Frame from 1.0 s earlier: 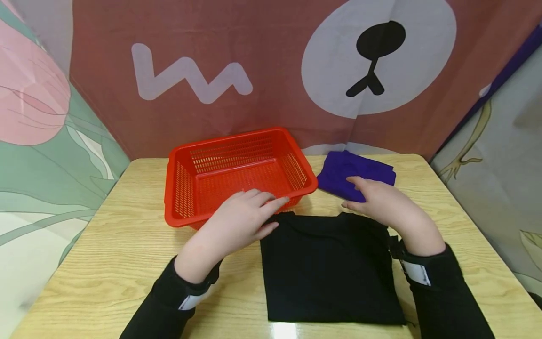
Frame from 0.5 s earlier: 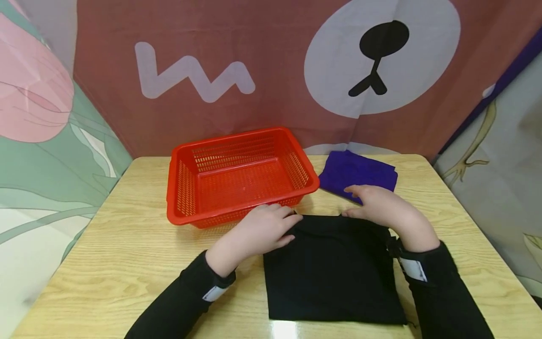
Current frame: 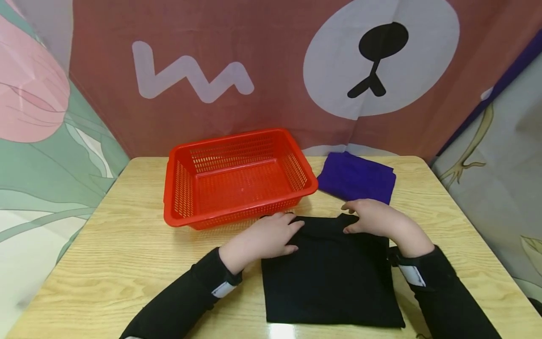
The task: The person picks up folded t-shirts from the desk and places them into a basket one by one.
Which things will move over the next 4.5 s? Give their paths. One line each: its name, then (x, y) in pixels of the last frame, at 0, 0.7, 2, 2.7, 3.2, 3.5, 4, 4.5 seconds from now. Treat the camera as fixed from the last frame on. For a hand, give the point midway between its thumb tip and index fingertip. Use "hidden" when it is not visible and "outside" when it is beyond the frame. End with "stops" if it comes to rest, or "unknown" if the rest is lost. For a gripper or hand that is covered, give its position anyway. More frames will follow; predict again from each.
black folded t-shirt: (329, 270) (329, 269) (329, 268) (330, 268) (331, 267) (332, 262) (327, 250) (321, 236)
left hand: (303, 236) (302, 226) (296, 221) (295, 218) (291, 220) (291, 216) (288, 206) (281, 196)
right hand: (344, 222) (346, 225) (354, 224) (358, 221) (363, 220) (366, 216) (367, 203) (369, 191)

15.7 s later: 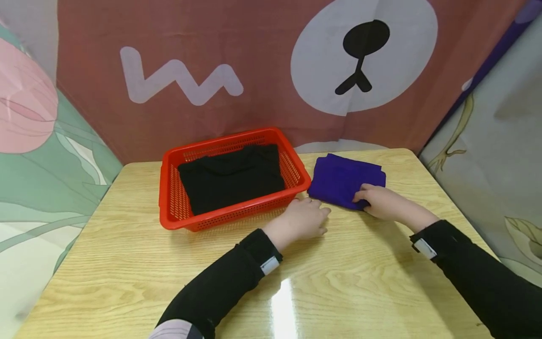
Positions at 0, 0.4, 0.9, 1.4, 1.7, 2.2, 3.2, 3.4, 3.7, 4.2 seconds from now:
purple folded t-shirt: (346, 182) (349, 193) (350, 209) (352, 223) (354, 223) (354, 223) (353, 222) (354, 222) (354, 222) (357, 226)
left hand: (331, 222) (330, 221) (332, 221) (333, 217) (333, 211) (331, 204) (334, 197) (332, 197) (330, 197) (336, 194)
right hand: (362, 207) (367, 220) (373, 239) (372, 250) (372, 223) (368, 204) (365, 196) (369, 199) (371, 202) (378, 205)

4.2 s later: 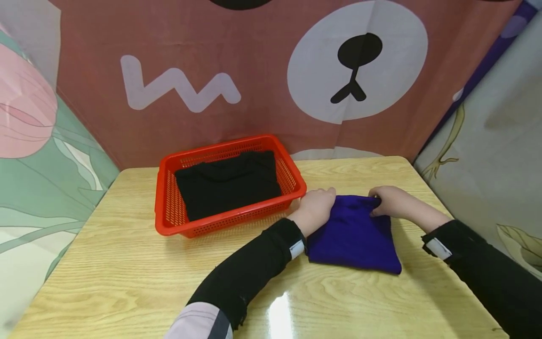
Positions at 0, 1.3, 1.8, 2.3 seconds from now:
purple folded t-shirt: (352, 233) (350, 207) (345, 192) (328, 173)
left hand: (332, 200) (328, 191) (320, 170) (299, 153)
right hand: (373, 211) (384, 192) (384, 169) (365, 144)

